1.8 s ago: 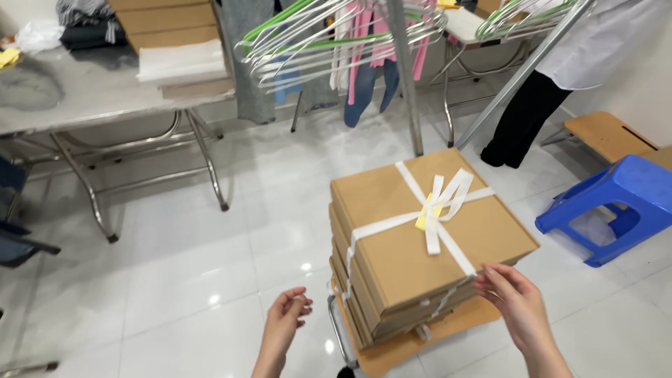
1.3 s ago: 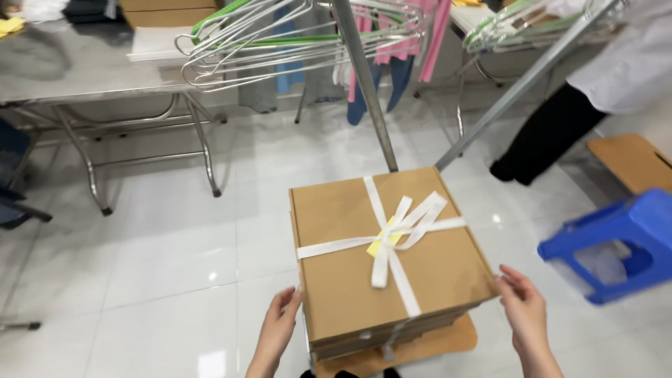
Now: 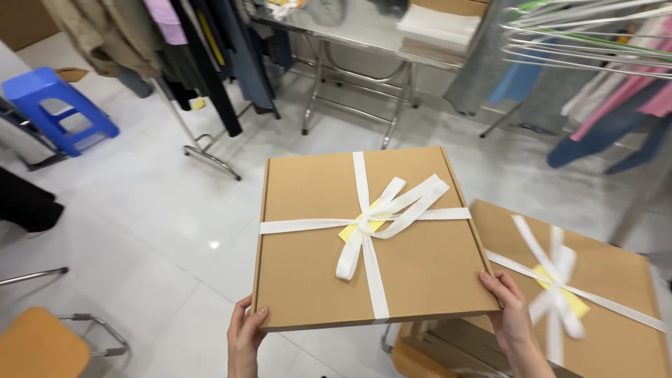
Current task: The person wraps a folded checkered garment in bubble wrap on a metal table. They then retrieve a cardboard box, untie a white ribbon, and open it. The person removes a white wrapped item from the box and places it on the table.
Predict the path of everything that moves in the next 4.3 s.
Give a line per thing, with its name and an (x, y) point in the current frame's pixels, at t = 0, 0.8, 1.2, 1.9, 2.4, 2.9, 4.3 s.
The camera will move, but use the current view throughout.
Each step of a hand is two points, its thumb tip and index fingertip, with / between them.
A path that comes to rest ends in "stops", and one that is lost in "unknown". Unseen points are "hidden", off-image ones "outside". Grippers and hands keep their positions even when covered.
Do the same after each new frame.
flat brown cardboard box: (370, 237) (308, 112) (303, 70) (320, 26) (338, 5) (346, 3) (349, 3)
long white ribbon: (365, 220) (303, 98) (300, 59) (321, 17) outside outside (350, 3)
yellow paper note: (359, 226) (299, 106) (297, 66) (319, 24) (336, 5) (345, 4) (342, 13)
left hand: (262, 310)/(263, 299) (224, 152)/(226, 150) (235, 109)/(235, 108) (265, 31)/(269, 37) (291, 6)/(292, 15) (305, 3)/(307, 16) (337, 7)/(336, 11)
right hand: (483, 277)/(488, 283) (385, 140)/(390, 150) (368, 88)/(372, 96) (364, 55)/(364, 62) (375, 30)/(376, 35) (376, 23)/(375, 29) (361, 11)/(365, 7)

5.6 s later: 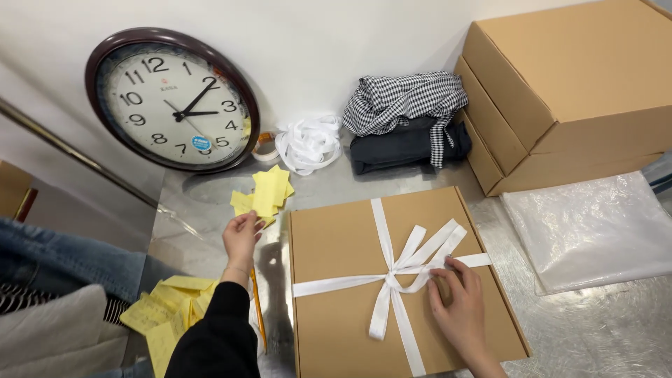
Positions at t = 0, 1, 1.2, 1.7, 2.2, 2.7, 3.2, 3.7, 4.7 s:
long white ribbon: (392, 276) (395, 273) (396, 273) (395, 272) (394, 270) (395, 271) (392, 268) (388, 269) (376, 276)
left hand: (254, 212)/(252, 217) (374, 286)/(377, 279) (376, 287)/(381, 279) (385, 286)/(383, 275) (376, 254)/(384, 247) (327, 272)/(317, 256) (391, 269)/(385, 268) (386, 270)/(381, 271) (371, 277)/(366, 276)
right hand: (431, 284)/(432, 274) (447, 284)/(446, 280) (500, 286)/(500, 283) (567, 282)/(614, 281) (439, 289)/(447, 263) (438, 289)/(440, 270) (438, 287)/(440, 267) (435, 288)/(439, 269) (433, 291)/(436, 272)

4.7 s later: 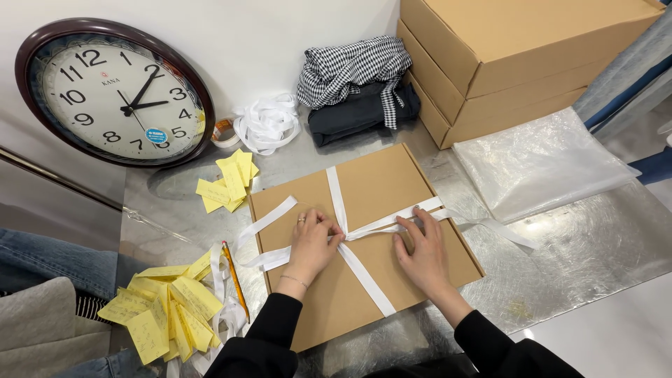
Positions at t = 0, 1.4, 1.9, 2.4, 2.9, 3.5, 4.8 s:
long white ribbon: (345, 236) (331, 246) (330, 245) (334, 243) (348, 237) (330, 238) (365, 233)
left hand: (340, 237)/(336, 237) (325, 247)/(321, 247) (326, 249)/(322, 248) (319, 253)/(316, 252) (344, 248)/(337, 233) (253, 235)/(248, 229) (343, 276)/(337, 280)
right hand: (397, 238)/(398, 221) (377, 236)/(378, 224) (336, 250)/(337, 247) (356, 235)/(360, 231) (369, 238)/(368, 217) (393, 231)/(395, 226) (461, 116)/(466, 99)

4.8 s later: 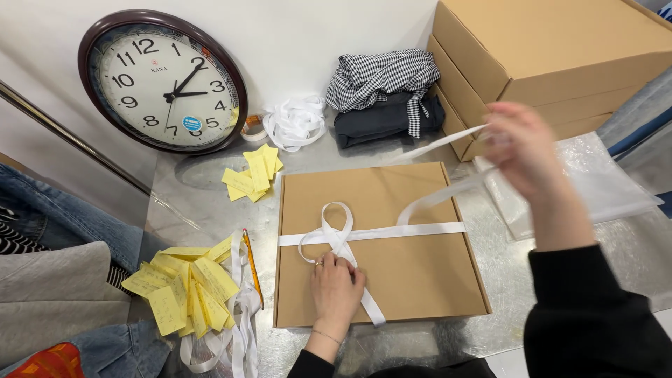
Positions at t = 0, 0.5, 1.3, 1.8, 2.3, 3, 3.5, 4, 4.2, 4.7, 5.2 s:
long white ribbon: (383, 229) (361, 232) (428, 237) (373, 236) (370, 147) (416, 75) (372, 137) (383, 148) (421, 127) (441, 102) (367, 104)
left hand: (355, 272)/(349, 274) (371, 257)/(373, 247) (340, 247)/(334, 229) (355, 236)/(353, 236) (360, 150)/(392, 134) (435, 117)/(435, 156) (300, 6)/(299, 35) (361, 99)/(397, 133) (366, 140)/(455, 167) (423, 112)/(432, 151) outside
right hand: (487, 123)/(494, 108) (381, 260)/(368, 245) (544, 215)/(561, 208) (385, 243)/(374, 233) (373, 129)/(377, 154) (431, 9)/(400, 32) (426, 170)/(400, 220) (388, 58)/(382, 93) outside outside/(401, 27) (494, 121)/(468, 166)

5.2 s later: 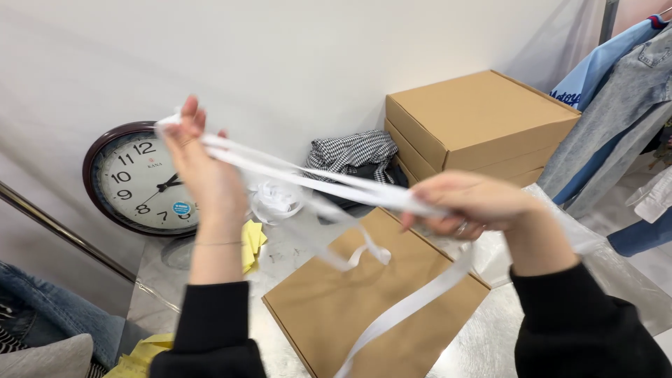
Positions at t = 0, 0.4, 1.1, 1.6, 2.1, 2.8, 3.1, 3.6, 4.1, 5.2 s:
long white ribbon: (320, 187) (335, 236) (349, 236) (398, 219) (398, 256) (338, 186) (347, 208) (344, 213) (356, 244) (289, 189)
left hand: (168, 127)/(189, 109) (313, 166)/(329, 178) (342, 158)/(332, 145) (348, 161)/(358, 182) (395, 174)/(383, 152) (293, 169)/(304, 195) (356, 158)/(337, 178) (269, 168)/(281, 169) (377, 246)/(337, 174) (294, 198)/(281, 187)
right hand: (418, 191)/(408, 226) (361, 192)/(363, 200) (345, 180)/(335, 174) (458, 179)/(445, 195) (367, 226)/(378, 229) (452, 149)/(457, 162) (392, 251)/(381, 190) (361, 231)/(364, 248) (333, 231)/(362, 238) (340, 198)/(336, 201)

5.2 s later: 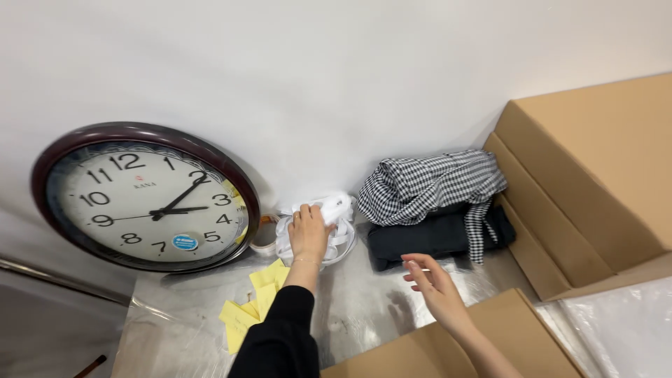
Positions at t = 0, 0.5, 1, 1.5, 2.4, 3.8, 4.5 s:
flat brown cardboard box: (462, 357) (462, 357) outside (429, 374) (424, 368) outside outside
long white ribbon: (328, 213) (317, 223) stops
left hand: (334, 227)/(317, 210) (330, 264)/(299, 239) outside outside outside outside outside
right hand: (412, 264)/(402, 260) (441, 286)/(428, 286) outside outside outside outside outside

